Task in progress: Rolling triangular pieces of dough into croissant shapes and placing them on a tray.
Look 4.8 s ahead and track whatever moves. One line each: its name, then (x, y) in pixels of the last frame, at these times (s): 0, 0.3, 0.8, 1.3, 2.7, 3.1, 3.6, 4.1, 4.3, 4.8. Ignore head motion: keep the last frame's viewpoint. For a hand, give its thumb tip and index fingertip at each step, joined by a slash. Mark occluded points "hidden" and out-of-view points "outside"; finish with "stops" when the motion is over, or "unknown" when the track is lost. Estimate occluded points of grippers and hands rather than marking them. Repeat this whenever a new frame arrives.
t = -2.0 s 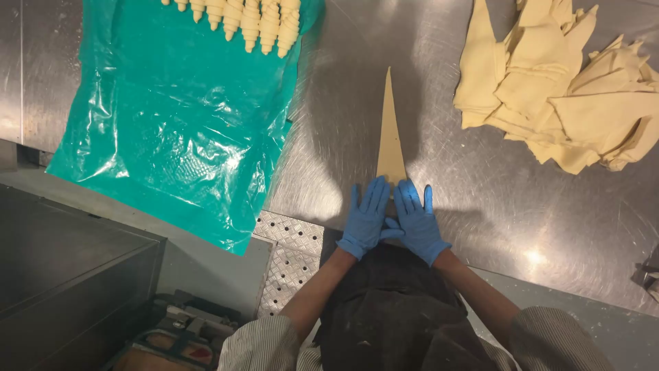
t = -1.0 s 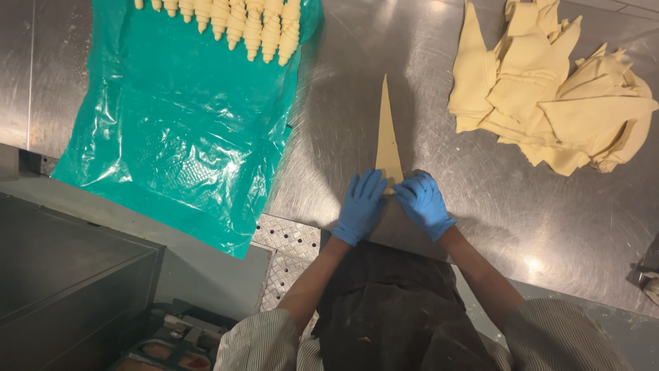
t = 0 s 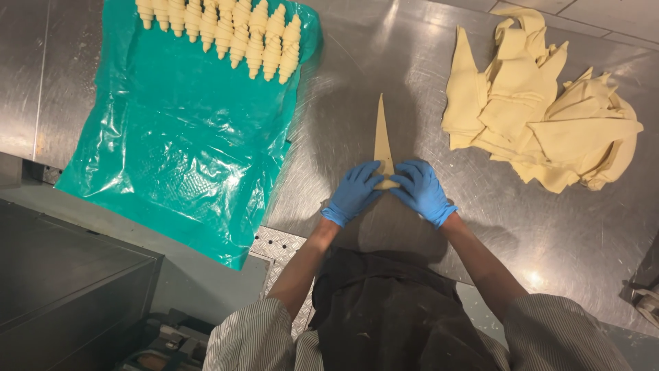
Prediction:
triangular croissant dough piece: (384, 162) (383, 152) (408, 176) (425, 187) (442, 202) (444, 198) (437, 193) (442, 196) (442, 194) (399, 172)
left hand: (380, 192)/(382, 174) (384, 182)/(396, 158) (393, 171)/(402, 160) (418, 199)/(422, 183) (430, 201)/(439, 185) (430, 200)/(443, 187) (428, 201)/(432, 182) (433, 203)/(442, 186) (428, 198)/(440, 184) (389, 177)/(406, 164)
right hand: (394, 191)/(396, 176) (396, 184)/(399, 164) (419, 182)/(419, 137) (431, 199)/(431, 161) (457, 201)/(459, 167) (456, 201)/(459, 168) (467, 207)/(475, 170) (452, 206)/(459, 168) (459, 201)/(464, 165) (418, 170)/(424, 133)

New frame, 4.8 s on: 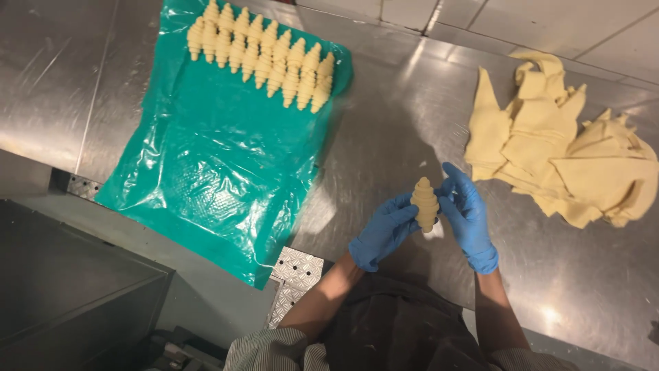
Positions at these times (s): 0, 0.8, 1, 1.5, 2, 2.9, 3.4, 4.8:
triangular croissant dough piece: (424, 203) (364, 161) (326, 124) (316, 97) (339, 105) (346, 114) stops
triangular croissant dough piece: (601, 177) (601, 177) (601, 177) (601, 177) (601, 177) (607, 173) (488, 220) (419, 232)
left hand: (413, 206)/(429, 195) (357, 166)/(370, 157) (329, 134)/(327, 124) (322, 113)/(308, 95) (338, 118)/(313, 93) (453, 246)/(456, 230) (487, 232)/(495, 233) (400, 255)/(394, 245)
right hand: (440, 201)/(447, 166) (388, 161)/(401, 133) (416, 161)/(425, 141) (432, 174)/(445, 157) (523, 216)/(520, 218) (594, 187)/(605, 176) (531, 252)/(520, 245) (427, 210)/(421, 206)

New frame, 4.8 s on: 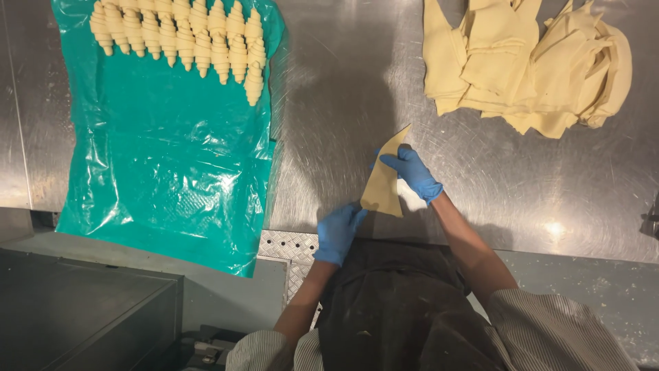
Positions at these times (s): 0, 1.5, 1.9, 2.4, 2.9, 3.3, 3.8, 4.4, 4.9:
triangular croissant dough piece: (384, 183) (388, 151) (386, 161) (386, 164) (387, 166) (385, 165) (386, 165) (383, 160) (382, 155)
left hand: (366, 212)/(361, 204) (404, 232)/(396, 193) (394, 218)/(365, 174) (387, 235)/(369, 196) (385, 248)/(380, 208) (385, 242)/(381, 200) (388, 248)/(381, 206) (388, 244)/(381, 196) (392, 224)/(375, 176)
right hand: (384, 159)/(378, 156) (390, 49)/(385, 57) (420, 135)/(427, 110) (393, 223)/(403, 197) (392, 246)/(396, 219) (379, 233)/(392, 203) (383, 235)/(388, 204) (383, 223)/(388, 195) (385, 202)/(385, 179)

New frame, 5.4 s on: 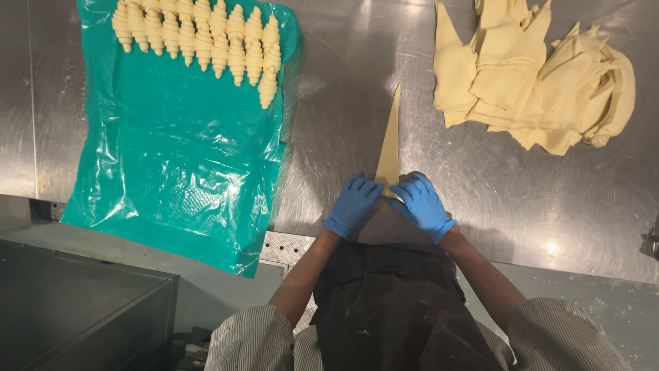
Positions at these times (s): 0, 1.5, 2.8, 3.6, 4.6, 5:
triangular croissant dough piece: (388, 165) (400, 157) (425, 183) (434, 183) (419, 170) (350, 147)
left hand: (373, 199)/(381, 186) (389, 157)/(397, 147) (417, 191)/(427, 175) (420, 189)/(435, 171) (403, 177)/(418, 160) (338, 156)/(347, 140)
right hand: (393, 201)/(392, 185) (406, 170)/(407, 119) (446, 197)/(441, 147) (448, 185)/(448, 144) (440, 167)/(440, 132) (379, 144)/(382, 104)

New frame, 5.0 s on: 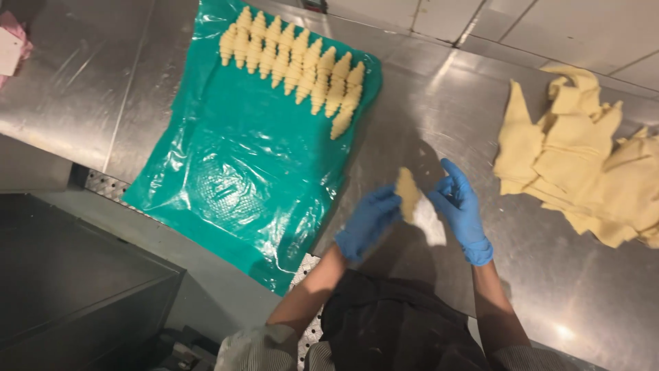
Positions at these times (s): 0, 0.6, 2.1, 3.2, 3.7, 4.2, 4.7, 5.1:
triangular croissant dough piece: (408, 194) (326, 103) (323, 117) stops
triangular croissant dough piece: hidden hidden outside (587, 265) (529, 256) (497, 257) (481, 236) (450, 234)
triangular croissant dough piece: hidden hidden hidden (580, 269) (541, 257) (513, 268) outside (641, 201)
left hand: (396, 200)/(405, 187) (325, 116)/(319, 103) (473, 260)/(480, 234) (581, 277)/(577, 238) (527, 268)/(527, 247) (488, 249)/(493, 255) (453, 242)/(457, 229) (432, 231)/(437, 226)
right hand: (434, 197)/(445, 162) (443, 195)/(453, 174) (631, 216)/outside (580, 290)/(597, 263) (536, 279)/(533, 265) (539, 275)/(536, 266) outside (599, 212)/(608, 208)

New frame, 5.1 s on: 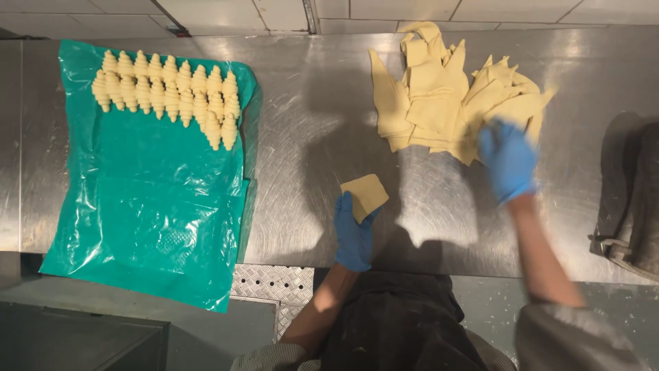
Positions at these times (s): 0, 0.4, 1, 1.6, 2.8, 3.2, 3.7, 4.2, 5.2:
triangular croissant dough piece: (364, 195) (376, 200) (367, 208) (363, 201) (354, 183) (357, 191) stops
left hand: (346, 197)/(353, 191) (367, 206)/(364, 195) (359, 238)/(364, 241) (390, 255)/(373, 219) (389, 255)/(374, 219) (371, 249)/(343, 219) (371, 260)/(346, 231) (376, 272)/(357, 239) (377, 273)/(360, 227)
right hand: (483, 132)/(492, 126) (395, 182)/(382, 179) (365, 189)/(360, 190) (360, 189)/(356, 189) (327, 102)/(324, 108) (380, 236)/(381, 207) (377, 248)/(382, 221) (381, 266)/(381, 239) (372, 257)/(370, 231)

